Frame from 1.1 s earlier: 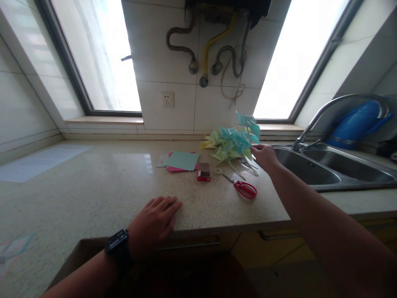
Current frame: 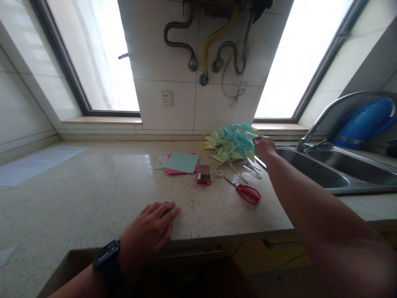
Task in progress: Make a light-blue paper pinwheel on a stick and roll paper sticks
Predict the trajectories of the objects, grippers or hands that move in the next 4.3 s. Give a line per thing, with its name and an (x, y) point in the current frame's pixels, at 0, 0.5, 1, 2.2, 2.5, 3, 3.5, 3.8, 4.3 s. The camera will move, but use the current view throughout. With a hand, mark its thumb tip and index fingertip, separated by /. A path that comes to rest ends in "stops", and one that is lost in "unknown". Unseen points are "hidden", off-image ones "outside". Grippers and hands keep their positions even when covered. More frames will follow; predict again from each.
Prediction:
small red box: (203, 175) (203, 175) (203, 175) (207, 174) (211, 169) (211, 166) stops
right hand: (252, 141)/(255, 138) (249, 135)/(252, 133) (254, 139)/(260, 135) (203, 193)/(199, 178) (204, 185)/(203, 175) (194, 170)/(194, 163) (191, 175)/(191, 169) (195, 171)/(195, 164) (189, 176)/(188, 169)

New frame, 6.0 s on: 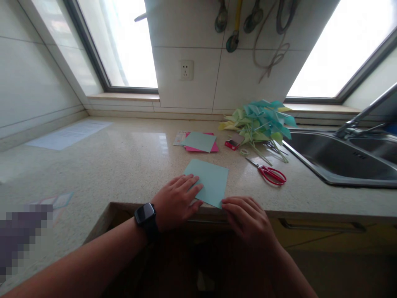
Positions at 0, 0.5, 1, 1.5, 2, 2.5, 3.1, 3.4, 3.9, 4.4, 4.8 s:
left hand: (201, 202)/(203, 187) (203, 210)/(209, 190) (203, 209)/(208, 190) (202, 209)/(211, 193) (202, 209)/(211, 192) (201, 209)/(211, 192) (201, 209)/(211, 192) (202, 213)/(215, 197) stops
right hand: (228, 212)/(223, 209) (226, 211)/(220, 205) (230, 218)/(221, 212) (231, 229)/(220, 214) (230, 228)/(219, 210) (228, 227)/(218, 209) (226, 224)/(217, 208) (228, 225)/(219, 209) (225, 222)/(218, 207) (222, 221)/(216, 205) (222, 220)/(215, 205)

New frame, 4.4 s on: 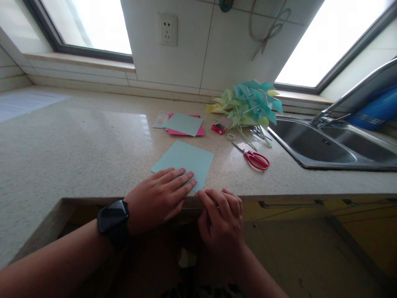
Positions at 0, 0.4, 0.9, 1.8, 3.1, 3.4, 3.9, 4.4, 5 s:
right hand: (206, 208)/(200, 192) (205, 207)/(199, 192) (206, 209)/(199, 194) (204, 208)/(198, 189) (201, 203)/(195, 184) (205, 208)/(197, 191) stops

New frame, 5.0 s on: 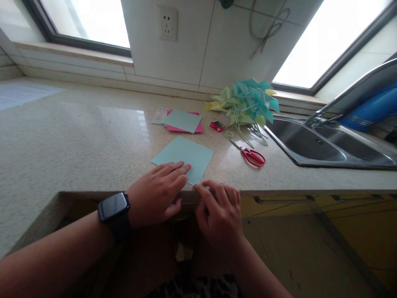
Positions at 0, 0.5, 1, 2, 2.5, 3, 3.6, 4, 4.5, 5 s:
right hand: (201, 199)/(195, 186) (202, 200)/(195, 187) (203, 200)/(196, 186) (199, 196)/(193, 179) (198, 195)/(192, 175) (198, 196)/(193, 177) (204, 202)/(196, 188) (203, 200)/(195, 187) (205, 203)/(197, 189) (202, 200)/(195, 184)

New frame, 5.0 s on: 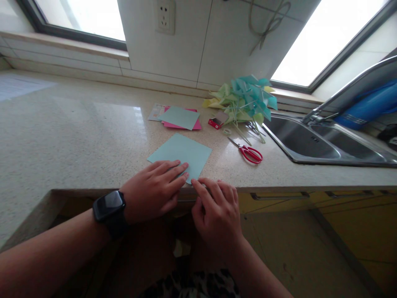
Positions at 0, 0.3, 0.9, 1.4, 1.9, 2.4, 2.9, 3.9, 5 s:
left hand: (177, 192)/(188, 179) (177, 192)/(189, 178) (177, 192)/(188, 179) (177, 191)/(188, 178) (177, 190)/(185, 176) (177, 189)/(185, 172) (177, 190)/(188, 175) (177, 189)/(188, 172) (177, 190)/(187, 168)
right hand: (199, 197)/(193, 181) (201, 199)/(193, 185) (199, 197)/(191, 180) (196, 194)/(189, 176) (194, 192)/(188, 171) (193, 193)/(187, 167) (188, 192)/(186, 164) (188, 197)/(188, 175) (184, 198)/(186, 168)

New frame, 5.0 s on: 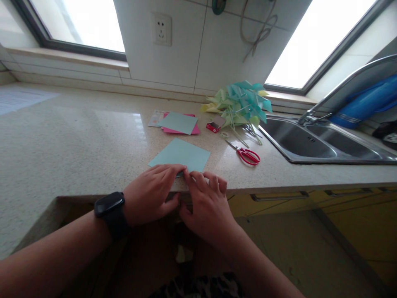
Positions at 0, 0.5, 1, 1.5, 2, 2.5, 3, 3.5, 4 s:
light-blue square paper sheet: (180, 157) (180, 157) (180, 157) (182, 158) (182, 158) (182, 157) (183, 166) stops
left hand: (177, 194)/(187, 172) (178, 193)/(187, 171) (178, 194)/(185, 172) (178, 193)/(185, 179) (178, 193)/(184, 181) (178, 191)/(187, 176) (182, 192)/(182, 192) (182, 194)/(184, 190) (186, 202)/(193, 183)
right hand: (184, 201)/(186, 172) (186, 200)/(186, 173) (186, 196)/(184, 171) (188, 200)/(185, 175) (195, 194)/(191, 176) (193, 194)/(189, 172) (194, 193)/(190, 186) stops

